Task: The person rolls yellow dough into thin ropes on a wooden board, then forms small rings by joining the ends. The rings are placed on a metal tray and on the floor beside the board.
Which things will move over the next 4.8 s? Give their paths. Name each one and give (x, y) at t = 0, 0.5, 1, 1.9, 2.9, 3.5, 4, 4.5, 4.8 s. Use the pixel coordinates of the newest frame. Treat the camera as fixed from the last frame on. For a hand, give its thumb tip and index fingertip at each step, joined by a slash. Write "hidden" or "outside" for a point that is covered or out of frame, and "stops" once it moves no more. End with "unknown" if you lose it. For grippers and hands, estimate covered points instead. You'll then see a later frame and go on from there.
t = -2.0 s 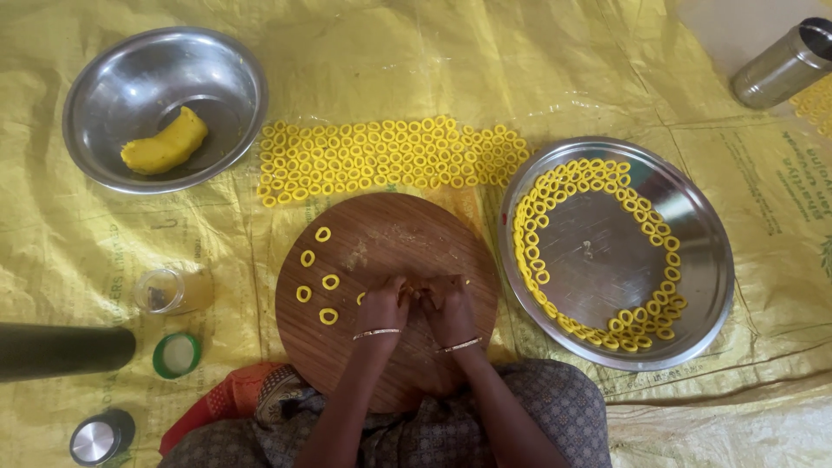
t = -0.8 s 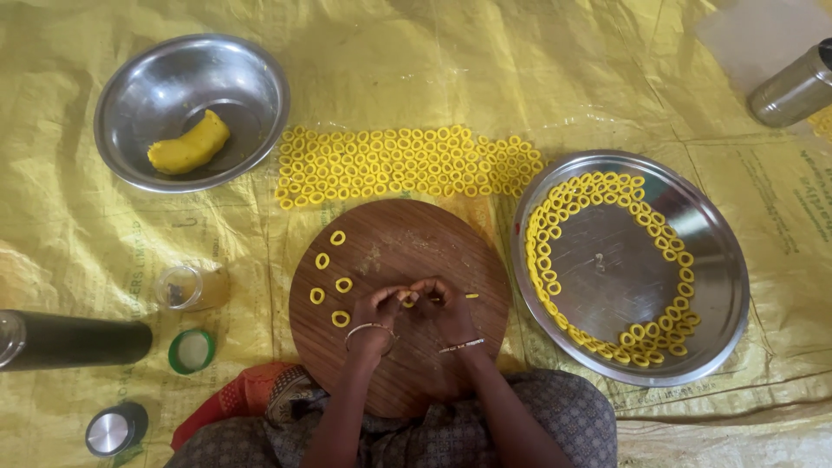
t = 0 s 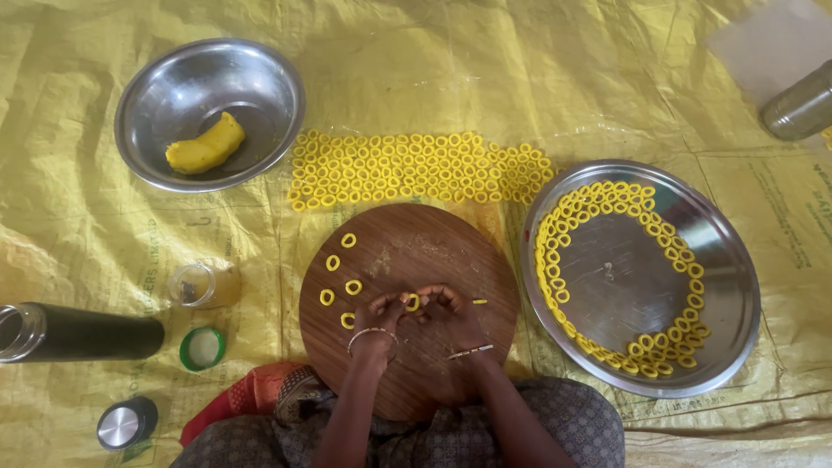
small yellow dough ring: (412, 302) (411, 302) (391, 288) (375, 272) (376, 279) stops
yellow dough rope / ring: (477, 302) (477, 302) (477, 302) (452, 305) (448, 292) (423, 286) (428, 290) (432, 274) (435, 271)
left hand: (407, 296)/(407, 298) (405, 299)/(407, 290) (393, 287)/(393, 276) (390, 281)/(390, 269) (422, 290)/(421, 284) (403, 296)/(401, 291) (412, 315)/(412, 313) (423, 267)/(420, 266) (425, 262)/(427, 262)
right hand: (424, 300)/(419, 294) (425, 298)/(419, 294) (440, 292)/(435, 281) (487, 298)/(487, 285) (475, 300)/(476, 291) (465, 286)/(465, 277) (448, 281)/(449, 275) (463, 294)/(458, 284) (466, 284)/(462, 273)

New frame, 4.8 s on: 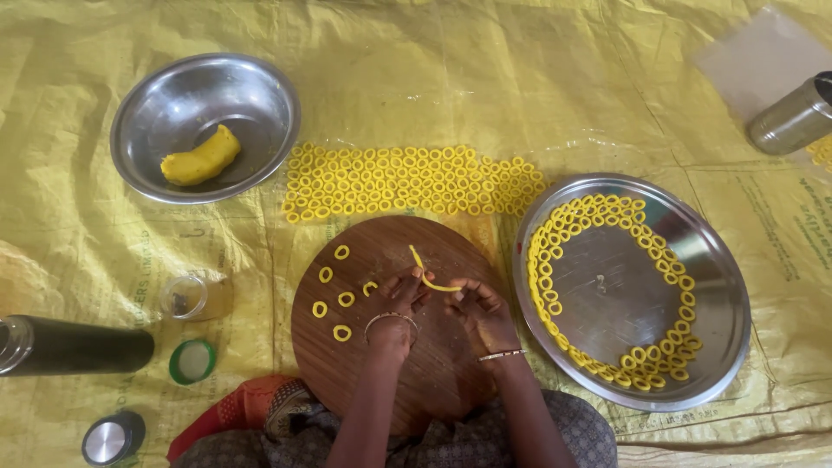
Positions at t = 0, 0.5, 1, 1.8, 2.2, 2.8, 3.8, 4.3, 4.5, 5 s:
yellow dough rope / ring: (428, 281) (435, 287) (436, 288) (434, 294) (426, 297) (401, 296) (420, 299) (421, 298) stops
short yellow dough strip: hidden hidden hidden hidden (442, 297) hidden hidden (431, 312) stops
left hand: (418, 272)/(420, 272) (425, 274)/(426, 271) (430, 278)/(432, 276) (435, 292)/(429, 279) (423, 300)/(420, 281) (396, 289)/(399, 285) (416, 291)/(417, 289) (415, 289)/(412, 283) (414, 286)/(416, 284) (418, 290)/(417, 278)
right hand: (459, 294)/(454, 283) (451, 289)/(451, 276) (447, 293)/(444, 282) (442, 293)/(436, 278) (433, 304)/(434, 294) (433, 311)/(428, 304) (430, 300)/(423, 290) (434, 293)/(425, 285) (446, 285)/(432, 283) (441, 289)/(431, 286)

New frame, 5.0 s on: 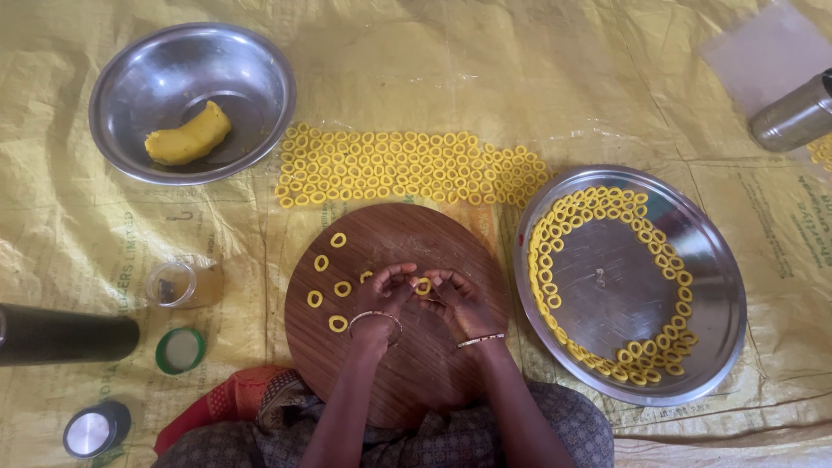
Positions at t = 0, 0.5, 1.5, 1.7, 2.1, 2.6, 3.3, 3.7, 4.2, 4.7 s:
yellow dough rope / ring: (422, 286) (423, 287) (423, 289) (418, 285) (405, 300) (399, 316) (378, 317) (379, 317) (369, 313) (370, 310)
left hand: (416, 281)/(414, 269) (413, 279)/(413, 270) (415, 285)/(414, 275) (405, 282)/(412, 275) (389, 300)/(394, 290) (379, 324)/(381, 305) (368, 325)/(370, 304) (366, 332)/(371, 313) (364, 322)/(367, 309) (358, 320)/(362, 303)
right hand: (439, 280)/(429, 277) (438, 282)/(428, 277) (437, 282)/(427, 273) (443, 280)/(431, 273) (435, 310)/(419, 305) (423, 318)/(411, 307) (387, 324)/(382, 309) (390, 318)/(383, 303) (386, 322)/(380, 305) (386, 312)/(379, 300)

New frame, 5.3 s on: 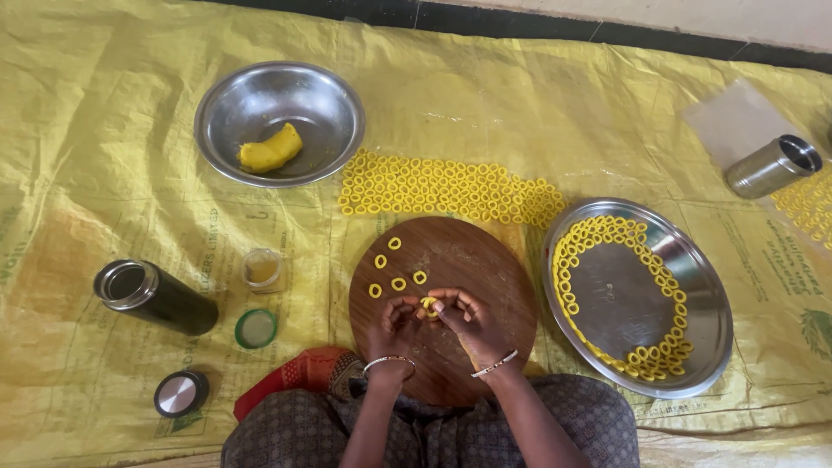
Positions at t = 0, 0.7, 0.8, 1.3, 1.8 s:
yellow dough rope / ring: (430, 307) (528, 283) (565, 276) stops
left hand: (423, 314)/(418, 298) (443, 346)/(441, 334) (456, 348)/(453, 346) (486, 345)/(480, 350) (482, 347)/(479, 350)
right hand: (438, 305)/(432, 297) (532, 284)/(529, 277) (570, 275)/(570, 268) stops

